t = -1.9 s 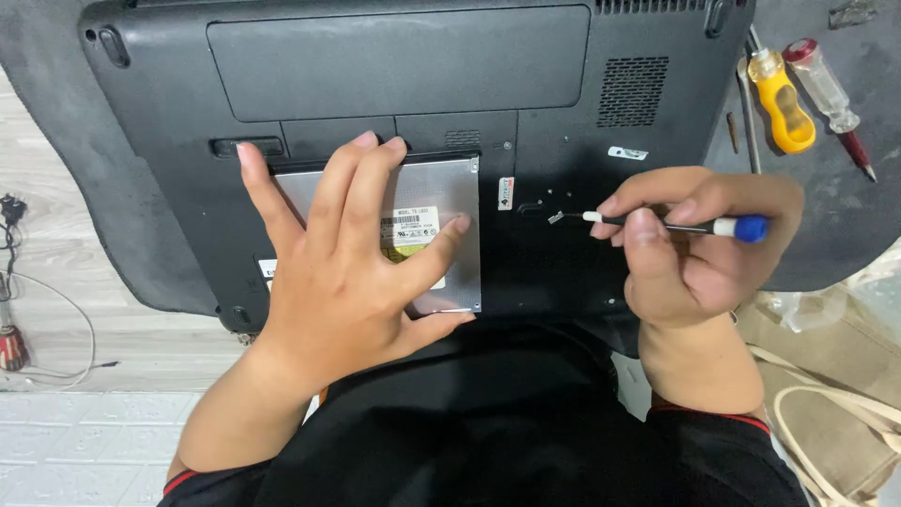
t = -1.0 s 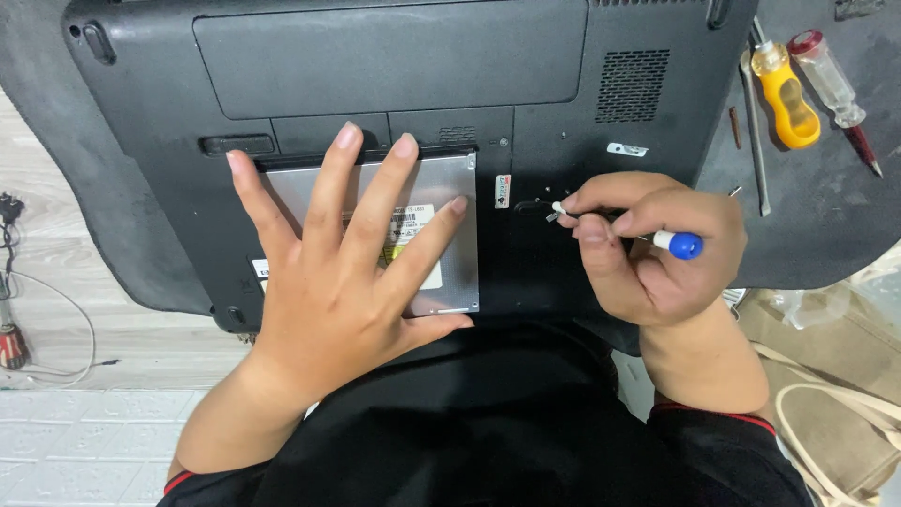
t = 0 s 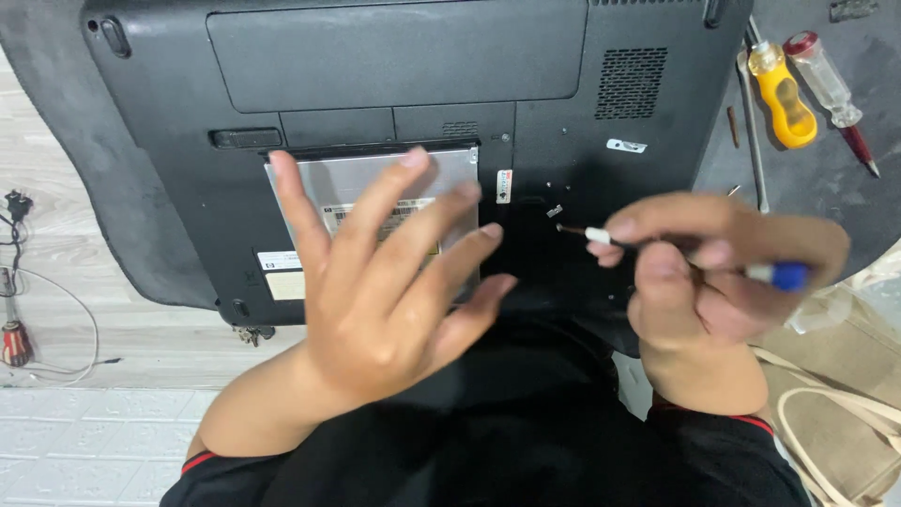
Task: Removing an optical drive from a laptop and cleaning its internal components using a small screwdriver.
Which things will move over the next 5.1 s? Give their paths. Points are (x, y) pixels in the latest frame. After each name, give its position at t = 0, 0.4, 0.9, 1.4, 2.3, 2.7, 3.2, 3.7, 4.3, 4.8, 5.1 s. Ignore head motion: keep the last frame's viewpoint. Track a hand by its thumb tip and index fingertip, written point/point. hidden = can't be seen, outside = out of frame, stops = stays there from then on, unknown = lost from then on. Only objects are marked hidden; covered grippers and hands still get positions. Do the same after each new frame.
blue-capped precision screwdriver: (683, 253) (718, 371) (715, 372) (705, 415) (670, 284) (653, 152) (595, 149) (585, 169) (573, 179) (549, 204) (534, 210)
tiny screw: (559, 227) (570, 325) hidden hidden (560, 301) (518, 186) (481, 171) hidden hidden hidden hidden
left hand: (513, 273)/(487, 237) (589, 338)/(567, 305) (570, 352)/(572, 324) (577, 356)/(569, 341) (525, 301)/(494, 245) (493, 349)/(470, 193) (499, 335)/(466, 179) (506, 311)/(450, 149) (506, 312)/(455, 148) (498, 308)/(458, 143) (484, 279)/(454, 133)
right hand: (659, 236)/(698, 264) (701, 387)/(769, 398) (683, 386)/(774, 383) (675, 402)/(762, 429) (687, 287)/(716, 267) (645, 143)/(722, 111) (573, 150)/(644, 119) (558, 172)/(620, 147) (544, 184)/(595, 159) (529, 200)/(560, 199) (495, 251)/(425, 253)

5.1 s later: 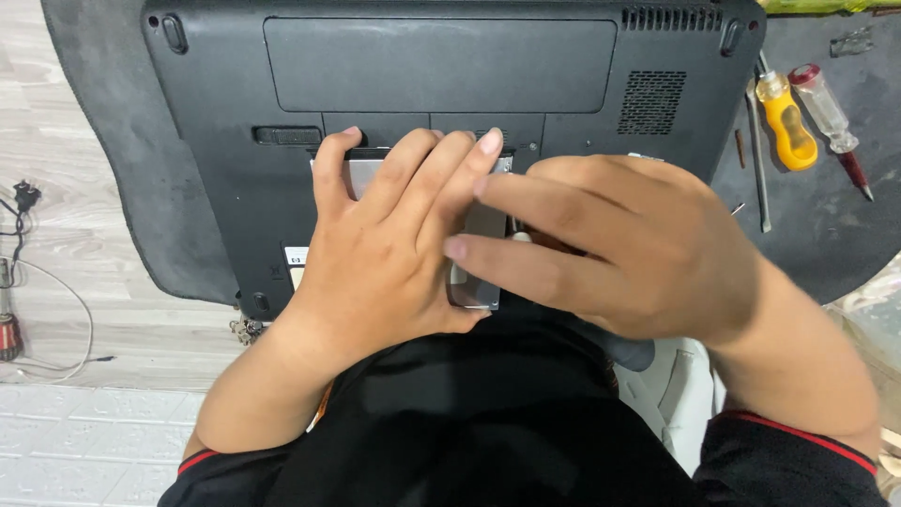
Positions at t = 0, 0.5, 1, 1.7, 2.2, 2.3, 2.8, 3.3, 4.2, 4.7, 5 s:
blue-capped precision screwdriver: (561, 208) (537, 216) (511, 225) (538, 226) hidden hidden hidden hidden hidden hidden hidden
left hand: (507, 275)/(488, 136) (521, 290)/(484, 135) (520, 348)/(477, 131) (522, 191)/(526, 176) (516, 355)/(485, 127) (487, 323)/(481, 134) (525, 295)/(486, 134) (517, 293)/(489, 134) (522, 291)/(494, 131) (509, 300)/(493, 133) (505, 302)/(489, 130)
right hand: (529, 243)/(462, 243) (529, 184)/(502, 212) (535, 193)/(507, 196) (461, 218)/(590, 221) (526, 194)/(502, 216) (497, 214)/(490, 197) (495, 171)/(527, 179) (552, 177)/(500, 194) (542, 176)/(482, 182) (542, 192)/(471, 208) (466, 178)/(539, 184)

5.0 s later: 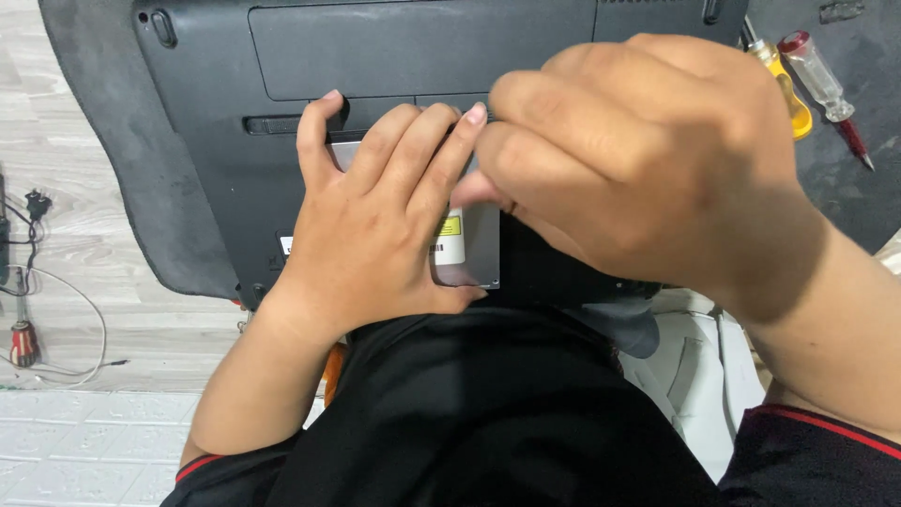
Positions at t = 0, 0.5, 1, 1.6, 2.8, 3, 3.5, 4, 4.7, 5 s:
left hand: (499, 283)/(473, 108) (511, 281)/(471, 112) (513, 283)/(465, 124) (512, 282)/(465, 137) (498, 143)/(468, 174) (475, 141)/(507, 127) (463, 136)/(491, 133) (543, 245)/(488, 100) (510, 318)/(443, 134) (509, 300)/(455, 120)
right hand: (446, 151)/(519, 154) (534, 144)/(455, 150) (523, 209)/(462, 174) (483, 122)/(481, 157) (486, 169)/(476, 111) (509, 146)/(497, 188) (520, 143)/(499, 186) (446, 213)/(503, 127) (499, 147)/(458, 166) (520, 135)/(476, 164)

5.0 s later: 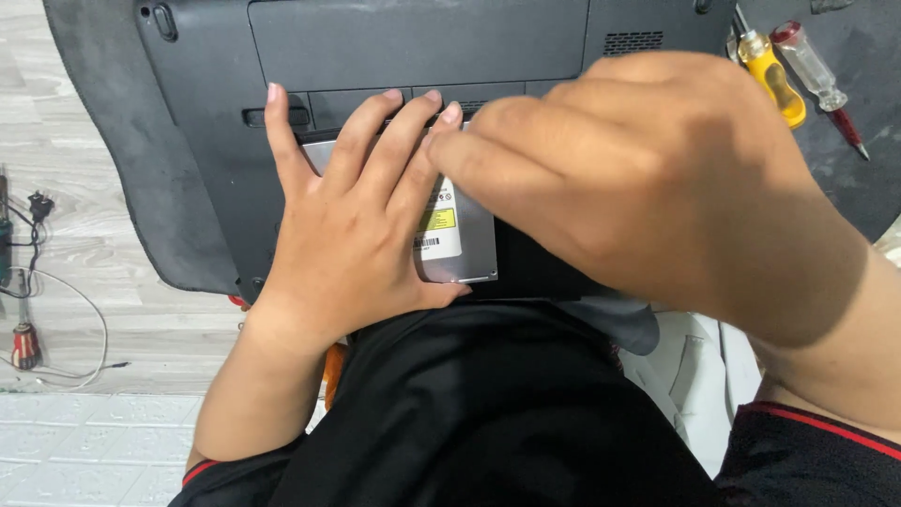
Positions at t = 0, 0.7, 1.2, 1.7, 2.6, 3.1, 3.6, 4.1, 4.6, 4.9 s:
silver optical drive: (398, 207) (397, 209) (399, 209) (402, 214) (483, 326) (446, 240) (466, 283) (460, 318) (475, 344) (490, 339)
blue-capped precision screwdriver: hidden hidden (504, 141) (688, 128) (626, 280) (616, 251) (634, 222) (658, 273) (707, 438) (682, 458)
left hand: (506, 286)/(451, 108) (495, 281)/(449, 115) (492, 273)/(451, 122) (480, 285)/(458, 139) (435, 341)/(439, 246) (393, 241)/(390, 151) (404, 301)/(386, 235) (386, 353)/(387, 345) (401, 384)/(415, 377) (416, 425)/(421, 390)
right hand: (513, 115)/(471, 145) (534, 121)/(451, 142) (446, 122)/(464, 107) (669, 127)/(680, 85) (538, 300)/(545, 260) (549, 282)/(517, 176) (581, 242)/(512, 167) (667, 316)/(545, 250) (630, 370)/(587, 341) (600, 367)/(562, 351)

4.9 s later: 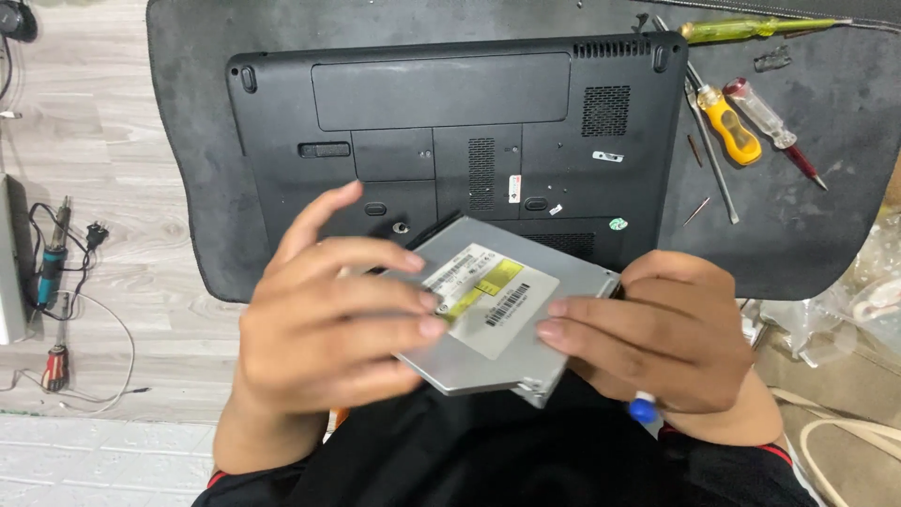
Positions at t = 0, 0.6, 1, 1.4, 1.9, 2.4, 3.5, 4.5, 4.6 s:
silver optical drive: (486, 303) (460, 299) (464, 291) (459, 314) (450, 326) (457, 325) (462, 252) (437, 287) (420, 303)
blue-capped precision screwdriver: (641, 399) (602, 415) (606, 415) (668, 387) (650, 423) (638, 432) (592, 411) (606, 331) (587, 338)
left hand: (426, 364)/(431, 336) (466, 369)/(480, 376) (468, 368)/(484, 375) (408, 373)/(422, 385) (401, 411)/(415, 408) (394, 419)/(401, 392) (405, 361)/(367, 226) (412, 377)/(384, 287) (357, 376)/(356, 301)
right hand: (574, 328)/(546, 320) (544, 342)/(522, 345) (549, 339)/(524, 347) (580, 332)/(561, 321) (529, 418)/(529, 387) (524, 418)/(523, 384) (527, 338)/(504, 351) (528, 329)/(530, 317) (523, 334)/(515, 317)

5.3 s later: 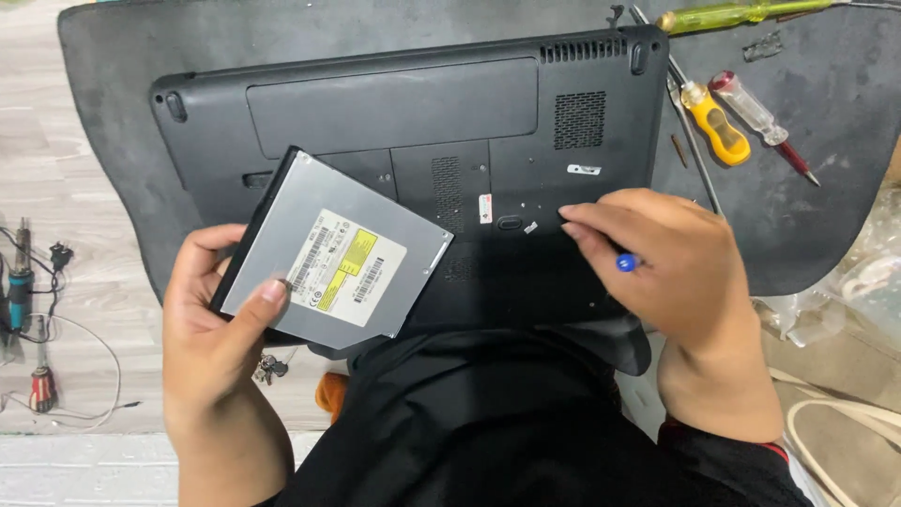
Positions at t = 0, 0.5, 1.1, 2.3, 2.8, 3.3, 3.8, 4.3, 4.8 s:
blue-capped precision screwdriver: (625, 262) (589, 246) (692, 297) (565, 343) (579, 386) (592, 425) (625, 380) (578, 390) (573, 384)
left hand: (279, 283)/(254, 241) (285, 281)/(248, 217) (276, 288)/(248, 257) (498, 369)/(507, 360) (478, 367)/(486, 366) (469, 352)/(483, 354) (473, 332)/(488, 335) (487, 347)/(501, 346) (486, 342)/(497, 349)
right hand: (576, 220)/(570, 215) (533, 202)/(548, 207) (631, 264)/(638, 266) (508, 358)/(500, 359) (506, 387)/(494, 367) (524, 429)/(504, 389) (716, 445)/(652, 397) (595, 463)/(618, 424) (575, 453)/(591, 419)

